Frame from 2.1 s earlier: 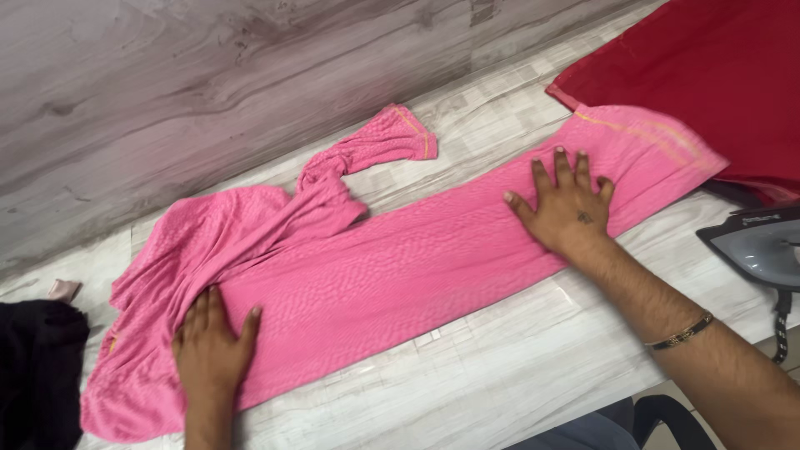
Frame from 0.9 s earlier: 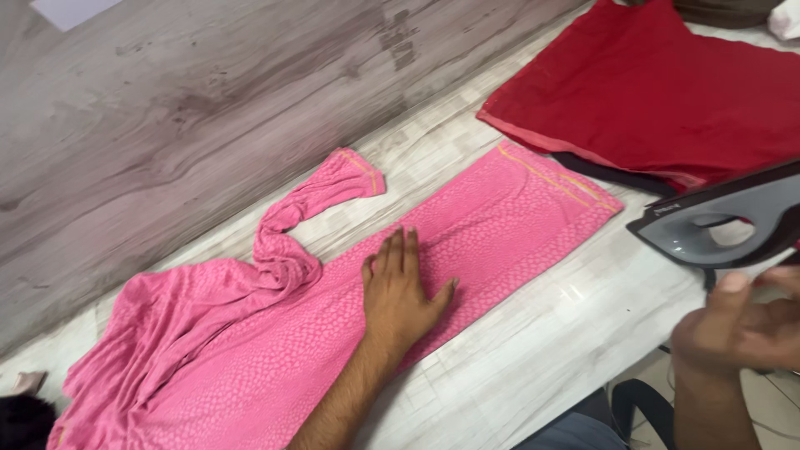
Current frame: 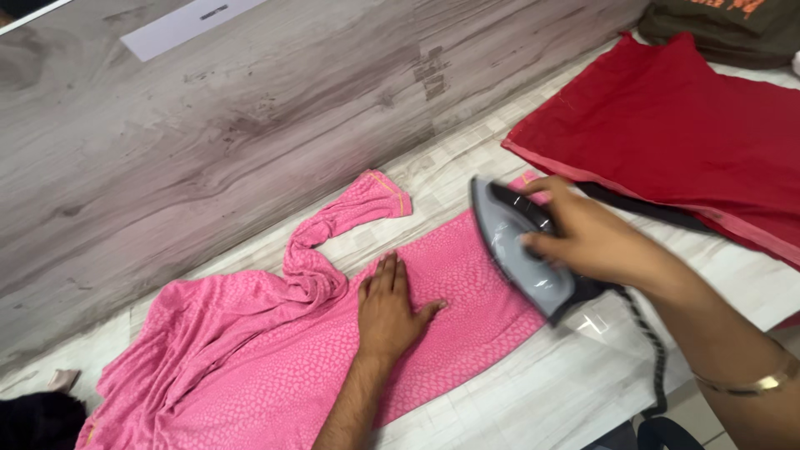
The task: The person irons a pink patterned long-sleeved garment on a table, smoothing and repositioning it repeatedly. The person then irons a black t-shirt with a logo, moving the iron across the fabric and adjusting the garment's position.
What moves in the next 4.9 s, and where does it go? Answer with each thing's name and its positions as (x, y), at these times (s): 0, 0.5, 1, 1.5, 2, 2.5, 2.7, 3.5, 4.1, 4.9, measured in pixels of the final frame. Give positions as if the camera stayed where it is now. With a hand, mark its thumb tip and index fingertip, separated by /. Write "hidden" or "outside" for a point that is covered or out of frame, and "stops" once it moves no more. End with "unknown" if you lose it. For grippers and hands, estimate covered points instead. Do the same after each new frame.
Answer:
pink patterned garment: (338, 350) (338, 350) (338, 350) (338, 350) (338, 350) (338, 350) (338, 350) (338, 350) (338, 350) (283, 365)
grey and black electric iron: (531, 250) (465, 285) (475, 259) (493, 263) (466, 287) (578, 204) (495, 251) (483, 247) (487, 245) (327, 355)
left hand: (443, 300)/(399, 258) (446, 307)/(391, 251) (436, 298)/(390, 248) (432, 307)/(388, 256) (432, 306)/(386, 255) (425, 305)/(386, 259) (397, 305)/(366, 264) (377, 370)/(357, 335) (387, 379)/(361, 340) (240, 339)/(209, 313)
right hand: (526, 241)/(537, 194) (472, 308)/(461, 244) (487, 269)/(480, 222) (502, 280)/(497, 231) (479, 297)/(472, 249) (587, 208)/(597, 161) (510, 262)/(507, 213) (478, 247)/(488, 210) (481, 247)/(486, 221) (310, 379)/(301, 337)

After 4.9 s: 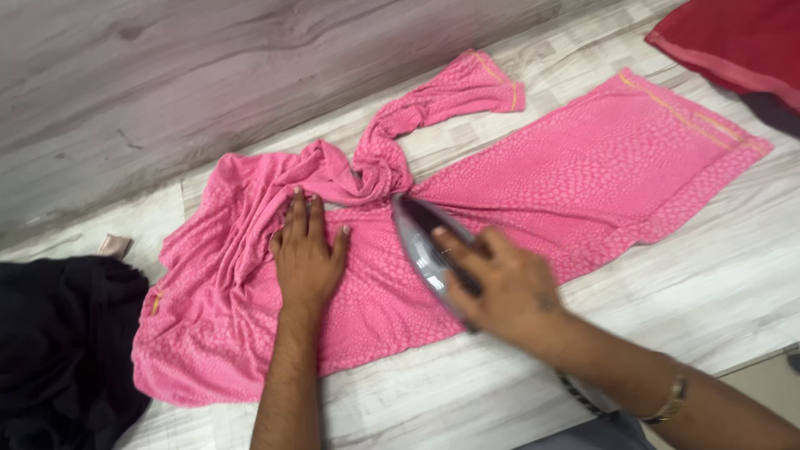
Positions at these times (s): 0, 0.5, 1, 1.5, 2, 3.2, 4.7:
pink patterned garment: (375, 262) (406, 248) (406, 248) (416, 248) (403, 291) (387, 310) (420, 264)
grey and black electric iron: (440, 259) (626, 165) (587, 193) (604, 193) (424, 276) (381, 300) (593, 215)
left hand: (347, 227)/(313, 195) (360, 236)/(315, 198) (371, 238)/(324, 192) (488, 314)/(472, 267) (559, 378)/(499, 314) (237, 357)/(231, 333) (400, 252)/(361, 217)
right hand: (448, 279)/(440, 233) (636, 180)/(654, 122) (600, 215)/(603, 157) (609, 204)/(617, 151) (452, 276)/(417, 226) (411, 302)/(360, 275) (613, 219)/(616, 163)

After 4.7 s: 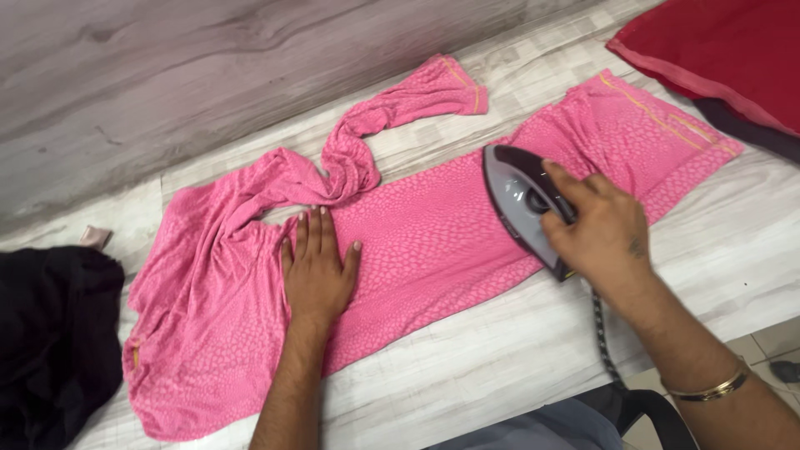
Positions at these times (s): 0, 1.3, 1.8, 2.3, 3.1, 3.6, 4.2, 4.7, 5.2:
pink patterned garment: (375, 256) (375, 256) (375, 256) (375, 256) (375, 256) (375, 256) (397, 309) (387, 304) (387, 304)
grey and black electric iron: (531, 209) (557, 198) (359, 287) (350, 276) (218, 343) (214, 314) (245, 341) (245, 324) (196, 309)
left hand: (356, 243)/(321, 210) (602, 177)/(575, 151) (364, 283)/(349, 258) (356, 265)/(342, 242) (201, 332)/(185, 313) (200, 303)/(188, 281) (235, 333)/(218, 310) (146, 339)/(135, 319) (210, 350)/(152, 334)
right hand: (550, 213)/(551, 159) (600, 162)/(604, 121) (621, 155)/(625, 118) (375, 235)/(361, 209) (413, 251)/(395, 214) (299, 295)/(276, 269) (331, 330)/(311, 298) (228, 353)/(201, 284) (185, 314)/(140, 270)

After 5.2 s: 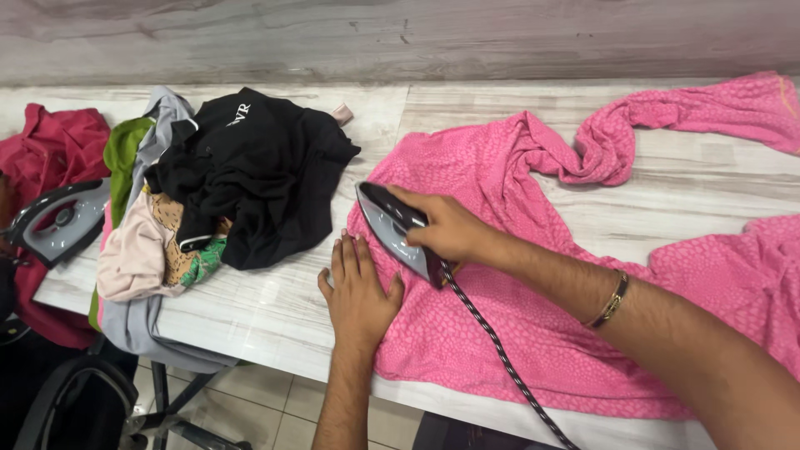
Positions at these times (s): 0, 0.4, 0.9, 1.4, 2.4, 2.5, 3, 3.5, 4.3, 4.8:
pink patterned garment: (562, 319) (562, 319) (562, 319) (562, 319) (562, 319) (562, 319) (562, 319) (558, 280) (587, 261) (605, 261)
grey and black electric iron: (402, 234) (426, 198) (451, 214) (503, 208) (591, 210) (574, 218) (542, 265) (525, 273) stops
left hand: (398, 277)/(357, 238) (392, 280)/(356, 243) (408, 216)/(382, 186) (409, 231)/(363, 201) (398, 235)/(358, 206) (398, 234)/(359, 205) (397, 227)/(361, 198) (490, 182)/(489, 174) (534, 229)/(526, 152) (526, 206)/(505, 139)
right hand: (408, 238)/(387, 177) (419, 204)/(415, 148) (447, 211)/(442, 157) (503, 207)/(498, 152) (590, 284)/(609, 215) (575, 308)/(589, 241) (553, 331)/(561, 287) (782, 137)/(792, 111) outside outside

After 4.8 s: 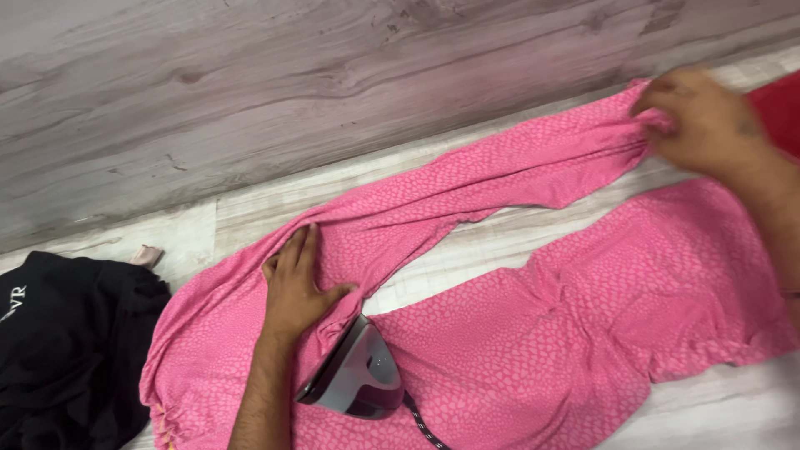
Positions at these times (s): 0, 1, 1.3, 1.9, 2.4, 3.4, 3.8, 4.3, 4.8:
grey and black electric iron: (352, 373) (352, 373) (361, 370) (406, 300) (349, 283) (405, 240) (488, 238) (446, 291) (461, 268)
left hand: (355, 287)/(315, 229) (353, 326)/(332, 249) (351, 330)/(338, 255) (287, 262)/(272, 240) (316, 327)/(262, 243) (317, 288)/(279, 244) (386, 349)/(385, 332) (366, 255)/(358, 230) (379, 278)/(340, 222)
right hand: (647, 134)/(636, 110) (329, 426)/(340, 316) (371, 442)/(379, 362) (371, 300)/(366, 241) (297, 267)/(292, 233) (368, 214)/(369, 180) (455, 210)/(451, 164) (413, 275)/(404, 228) (429, 249)/(423, 209)

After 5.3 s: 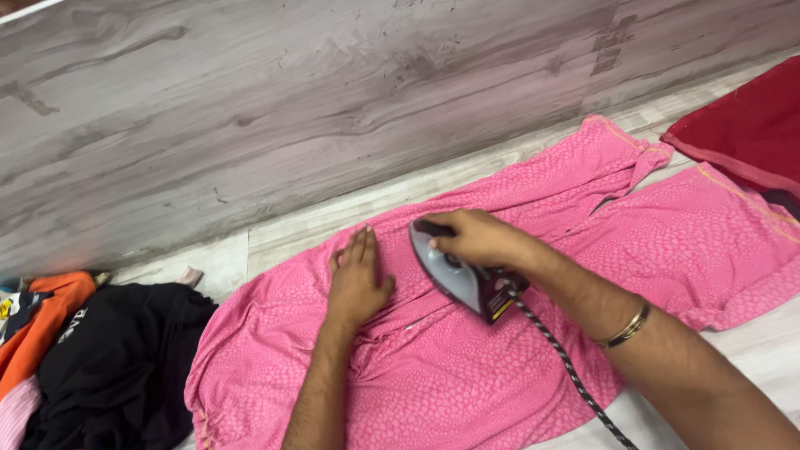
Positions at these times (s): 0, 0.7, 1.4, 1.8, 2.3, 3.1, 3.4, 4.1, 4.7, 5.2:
pink patterned garment: (456, 312) (456, 312) (456, 312) (456, 312) (456, 312) (495, 279) (501, 281) (520, 287) (488, 292) (488, 292)
grey and black electric iron: (460, 266) (522, 212) (506, 238) (605, 183) (704, 146) outside outside outside (768, 159) (558, 221)
left hand: (393, 278)/(368, 229) (410, 272)/(379, 234) (435, 246)/(412, 214) (449, 258)/(414, 215) (460, 243)/(432, 210) (696, 167)/(687, 156) (695, 146)/(694, 142) (657, 144)/(663, 139) (563, 195)/(562, 179) (503, 243)/(480, 197)
right hand: (433, 245)/(426, 216) (498, 191)/(495, 162) (482, 214)/(473, 188) (588, 152)/(584, 127) (717, 114)/(720, 89) outside outside outside (772, 134)/(779, 93) (545, 207)/(535, 171)

